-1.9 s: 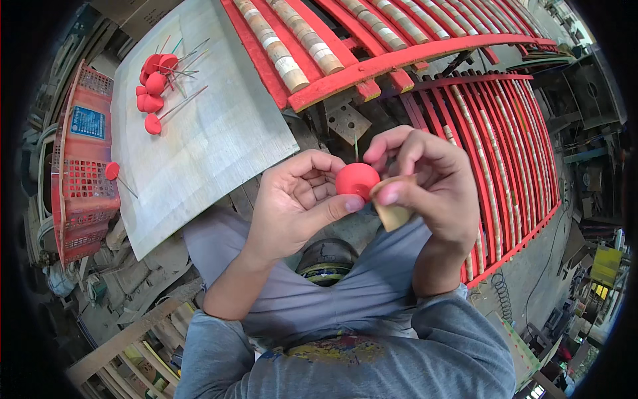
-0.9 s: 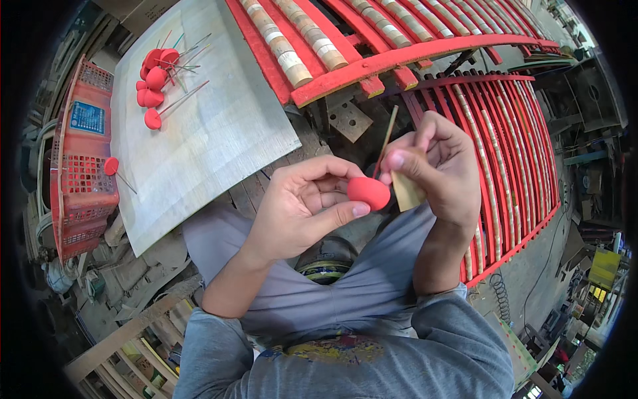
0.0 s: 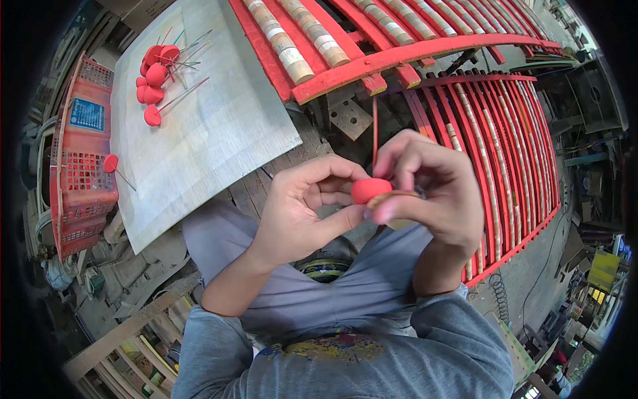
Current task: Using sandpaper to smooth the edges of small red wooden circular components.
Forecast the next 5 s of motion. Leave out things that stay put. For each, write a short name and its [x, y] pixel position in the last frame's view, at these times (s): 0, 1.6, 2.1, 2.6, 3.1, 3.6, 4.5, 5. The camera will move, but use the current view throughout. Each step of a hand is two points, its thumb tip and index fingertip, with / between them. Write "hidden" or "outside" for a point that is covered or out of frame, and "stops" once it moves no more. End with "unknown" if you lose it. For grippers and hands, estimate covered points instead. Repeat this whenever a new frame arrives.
red wooden knob on a stick: [370, 190] [366, 187] [364, 182] [361, 182] [359, 180] [358, 181] [368, 191] [372, 224]
folded tan sandpaper: [395, 199] [416, 187] [415, 186] [399, 200] [394, 202] [392, 202] [417, 184] [421, 194]
left hand: [367, 211]/[366, 179] [361, 209]/[361, 175] [362, 207]/[359, 171] [359, 203]/[362, 167] [354, 196]/[359, 164] [365, 206]/[372, 175] [368, 206]/[372, 176] [370, 244]/[381, 215]
right hand: [372, 215]/[406, 197] [396, 157]/[431, 160] [400, 160]/[429, 163] [378, 171]/[406, 171] [377, 178]/[407, 176] [375, 181]/[407, 177] [399, 152]/[428, 159] [398, 178]/[431, 174]

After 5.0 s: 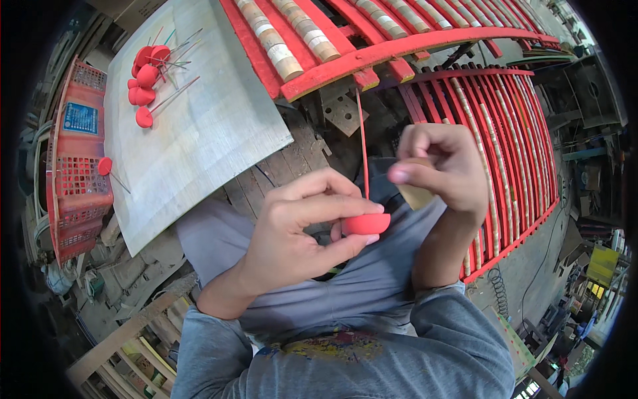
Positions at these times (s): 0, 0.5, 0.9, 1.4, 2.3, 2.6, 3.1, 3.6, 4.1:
red wooden knob on a stick: [366, 223] [363, 202] [372, 229] [346, 204] [339, 187] [338, 179] [332, 177] stops
folded tan sandpaper: [416, 192] [404, 200] [408, 182] [364, 151] [367, 203] [363, 182] [358, 178] [355, 176] [347, 181]
left hand: [364, 243]/[375, 215] [359, 213]/[364, 189] [367, 235]/[380, 211] [344, 203]/[355, 202] [344, 204]/[336, 166] [340, 195]/[336, 153] [328, 180]/[336, 152] [336, 188]/[341, 157] [333, 190]/[332, 160]
right hand: [392, 176]/[426, 172] [377, 192]/[409, 188] [382, 166]/[407, 158] [353, 153]/[361, 148] [358, 189]/[359, 185] [350, 172]/[355, 173] [347, 198]/[353, 162] [358, 191]/[345, 174] [354, 187]/[345, 179]

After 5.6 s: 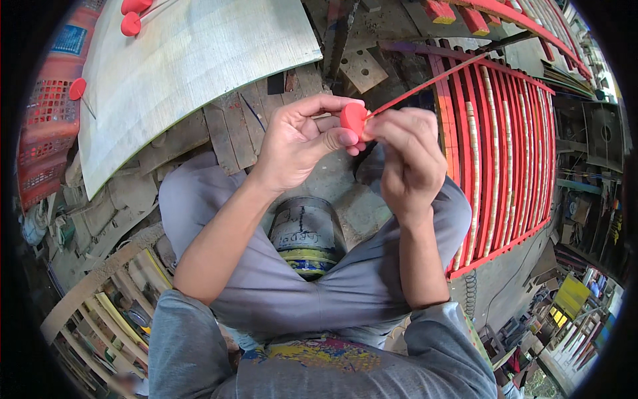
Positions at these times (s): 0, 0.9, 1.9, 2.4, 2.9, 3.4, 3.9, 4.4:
folded tan sandpaper: [370, 126] [375, 127] [367, 125] [359, 130] [368, 121] [377, 112] [365, 125] [369, 115]
left hand: [352, 133]/[357, 104] [344, 127]/[365, 106] [357, 133]/[356, 94] [348, 129]/[353, 99] [348, 125]/[359, 101] [344, 117]/[372, 115] [360, 135]/[364, 92] [353, 129]/[361, 102]
right hand: [384, 143]/[375, 127] [388, 140]/[382, 122] [373, 131]/[373, 120] [371, 134]/[367, 124] [374, 133]/[369, 125] [386, 132]/[381, 119] [373, 131]/[371, 121] [379, 128]/[375, 116]

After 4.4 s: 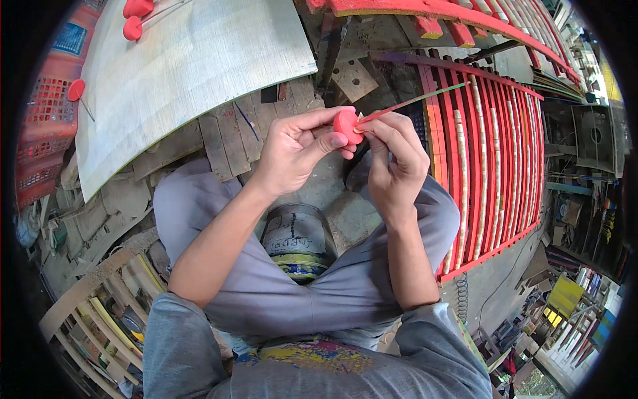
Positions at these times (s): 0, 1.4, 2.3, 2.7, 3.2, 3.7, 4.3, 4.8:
red wooden knob on a stick: [347, 127] [349, 124] [341, 118] [348, 111] [346, 129] [347, 133] [341, 140] [344, 141]
folded tan sandpaper: [360, 124] [399, 110] [352, 133] [366, 133] [382, 133] [382, 141] [378, 144] [374, 138]
left hand: [345, 137]/[352, 111] [332, 138]/[357, 108] [342, 139]/[333, 104] [347, 127]/[342, 89] [338, 125]/[346, 111] [343, 127]/[355, 117] [337, 131]/[349, 122] [345, 131]/[350, 111]
right hand: [369, 136]/[366, 125] [408, 121]/[405, 114] [366, 152]/[359, 137] [398, 115]/[387, 104] [385, 127]/[389, 106] [366, 130]/[370, 124] [356, 135]/[362, 135] [356, 130]/[364, 132]

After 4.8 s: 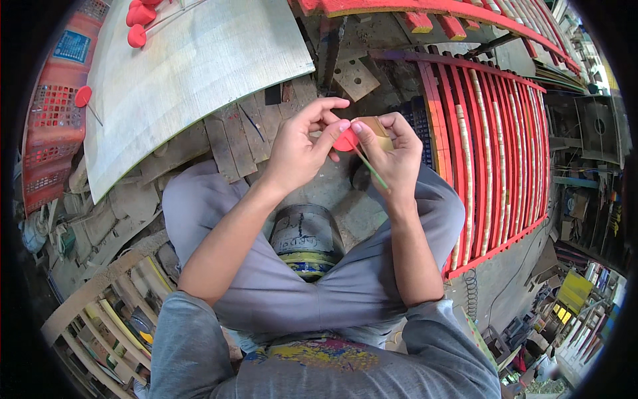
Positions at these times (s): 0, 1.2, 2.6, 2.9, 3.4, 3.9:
red wooden knob on a stick: [346, 138] [352, 136] [359, 130] [354, 133] [358, 127] [350, 139]
folded tan sandpaper: [375, 134] [385, 136] [394, 137] [389, 137] [394, 138] [384, 139]
left hand: [347, 128]/[350, 109] [350, 134]/[359, 113] [349, 129]/[360, 117] [348, 125]/[363, 118] [350, 128]/[359, 109] [347, 132]/[359, 119]
right hand: [357, 127]/[365, 129] [362, 130]/[372, 133] [378, 125]/[386, 130] [369, 128]/[379, 134] [375, 127]/[384, 132] [364, 130]/[373, 131]

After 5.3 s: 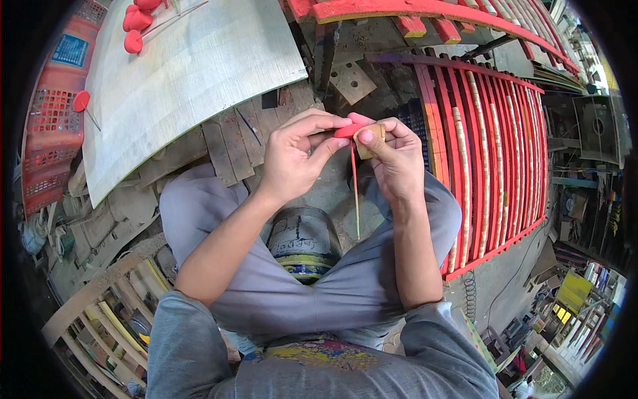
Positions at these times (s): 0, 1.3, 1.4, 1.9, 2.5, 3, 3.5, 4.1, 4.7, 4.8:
red wooden knob on a stick: [350, 131] [340, 135] [341, 133] [349, 135] [349, 128] [343, 129] [351, 136] [340, 118] [342, 131] [345, 130]
left hand: [342, 142]/[348, 125] [336, 141]/[343, 125] [335, 139]/[341, 125] [344, 138]/[349, 119] [344, 138]/[344, 117] [340, 140]/[345, 123] [340, 132]/[345, 120] [332, 123]/[332, 117] [347, 151]/[337, 122] [349, 151]/[340, 116]
right hand: [364, 131]/[370, 126] [351, 136]/[361, 132] [351, 135]/[361, 132] [363, 130]/[371, 128] [366, 124]/[366, 124] [357, 130]/[364, 130] [365, 126]/[372, 125] [362, 129]/[367, 131] [359, 148]/[370, 140] [361, 145]/[374, 137]

